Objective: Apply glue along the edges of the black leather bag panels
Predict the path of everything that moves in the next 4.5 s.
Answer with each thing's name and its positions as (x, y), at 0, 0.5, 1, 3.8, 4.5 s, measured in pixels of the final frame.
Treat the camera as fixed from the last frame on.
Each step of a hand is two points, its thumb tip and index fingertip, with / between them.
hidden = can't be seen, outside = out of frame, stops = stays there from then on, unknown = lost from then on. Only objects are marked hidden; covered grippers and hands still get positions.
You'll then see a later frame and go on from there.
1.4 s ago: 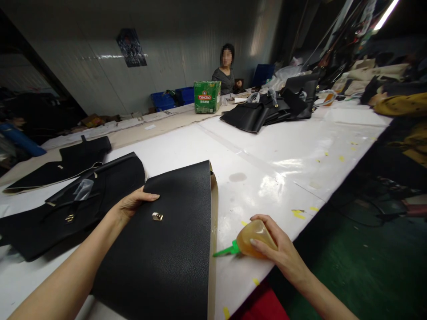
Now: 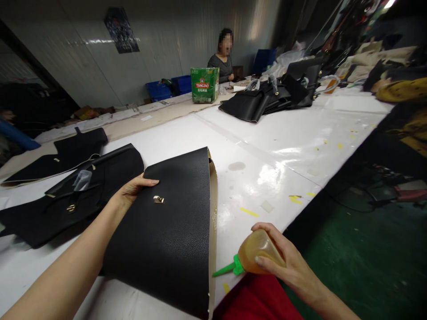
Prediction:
black leather bag with gold clasp: (167, 229) (166, 229) (167, 230) (162, 203) (169, 195)
glue bottle with green nozzle: (258, 253) (257, 253) (258, 263) (327, 220) (252, 171)
left hand: (159, 185)/(162, 175) (157, 184)/(161, 175) (157, 184)/(162, 175) (116, 176)/(118, 169) (137, 162)/(144, 159)
right hand: (256, 248)/(254, 227) (257, 258)/(253, 233) (256, 270)/(253, 242) (332, 212)/(315, 201) (251, 169)/(258, 163)

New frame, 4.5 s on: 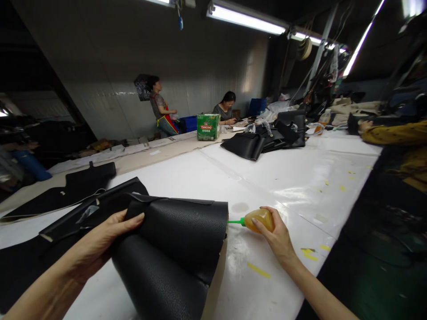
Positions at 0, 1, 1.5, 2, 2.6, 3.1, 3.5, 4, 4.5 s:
black leather bag with gold clasp: (173, 252) (173, 252) (173, 256) (170, 258) (169, 261) (169, 264) (169, 264) (169, 263) (167, 268)
glue bottle with green nozzle: (258, 220) (257, 222) (259, 226) (260, 233) (261, 240) (262, 236) (262, 232) (262, 239) (263, 250)
left hand: (148, 215)/(153, 208) (151, 218)/(152, 210) (147, 219)/(150, 211) (144, 221)/(149, 211) (142, 225)/(148, 216) (143, 226)/(148, 219) (140, 228)/(146, 218) (138, 226)/(145, 216) (133, 230)/(141, 219)
right hand: (256, 219)/(262, 210) (257, 218)/(260, 212) (257, 220)/(259, 215) (262, 229)/(262, 225) (261, 232)/(263, 226) (262, 233)/(265, 225) (261, 228)/(265, 222) (263, 234)/(266, 228) (260, 245)/(263, 234)

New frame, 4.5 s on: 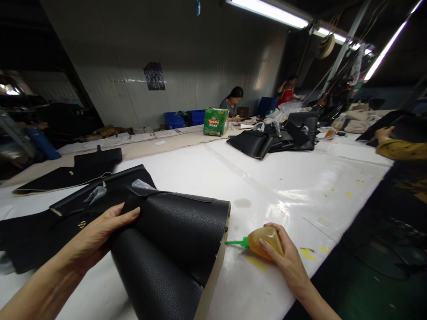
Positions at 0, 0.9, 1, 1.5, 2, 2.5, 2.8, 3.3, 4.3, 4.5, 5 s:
black leather bag with gold clasp: (172, 248) (163, 261) (161, 264) (155, 273) (152, 280) (148, 289) (147, 293) (150, 288) (162, 269) (166, 258) (173, 237)
glue bottle with green nozzle: (264, 243) (258, 257) (261, 254) (259, 275) (262, 269) (251, 318) outside (253, 316) (266, 272) (278, 275) (286, 270)
left hand: (142, 209)/(149, 200) (127, 227)/(134, 215) (123, 231)/(130, 218) (113, 241)/(121, 226) (108, 261)/(115, 243) (104, 265)/(111, 246) (103, 272)/(112, 251) (103, 274)/(116, 248) (137, 233)/(134, 232) unknown
right hand: (262, 238)/(265, 228) (259, 254)/(261, 240) (261, 255)/(263, 241) (260, 265)/(262, 249) (261, 273)/(266, 256) (253, 307)/(257, 280) outside/(254, 301) (253, 311)/(257, 284) (268, 265)/(267, 255) (284, 265)/(278, 257) (290, 262)/(282, 253)

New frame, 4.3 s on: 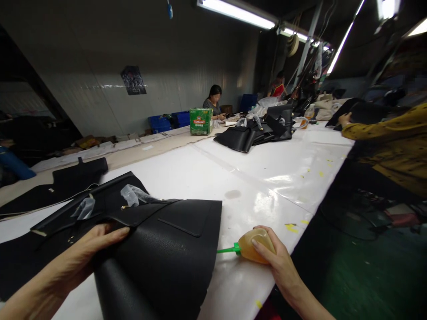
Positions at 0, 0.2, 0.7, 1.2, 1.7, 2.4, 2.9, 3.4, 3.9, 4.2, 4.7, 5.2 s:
black leather bag with gold clasp: (161, 258) (164, 249) (169, 230) (162, 227) stops
glue bottle with green nozzle: (255, 246) (264, 247) (270, 241) (249, 223) (225, 213) (222, 209) (221, 220) (221, 232) (223, 221) (220, 236) (218, 249) (223, 227)
right hand: (256, 240)/(255, 233) (268, 237)/(264, 232) (272, 233)/(267, 229) (250, 215)/(249, 213) (223, 208)/(228, 205) (219, 207)/(224, 202) (220, 217)/(224, 209) (220, 225)/(223, 215) (221, 223)/(226, 213) (218, 236)/(221, 224) (217, 245)/(218, 230) (221, 229)/(224, 217)

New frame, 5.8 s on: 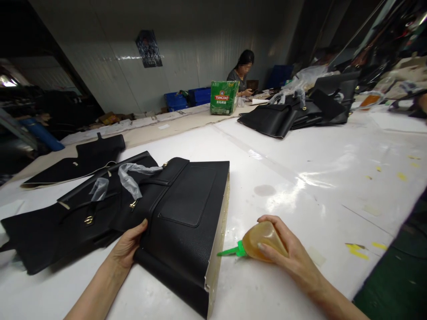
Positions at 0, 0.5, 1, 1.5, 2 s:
glue bottle with green nozzle: (262, 243) (261, 212) (262, 206) (257, 254) (264, 277)
right hand: (261, 235)/(263, 218) (260, 210)/(262, 199) (261, 207)/(263, 196) (256, 247)/(256, 230) (260, 277)/(259, 255)

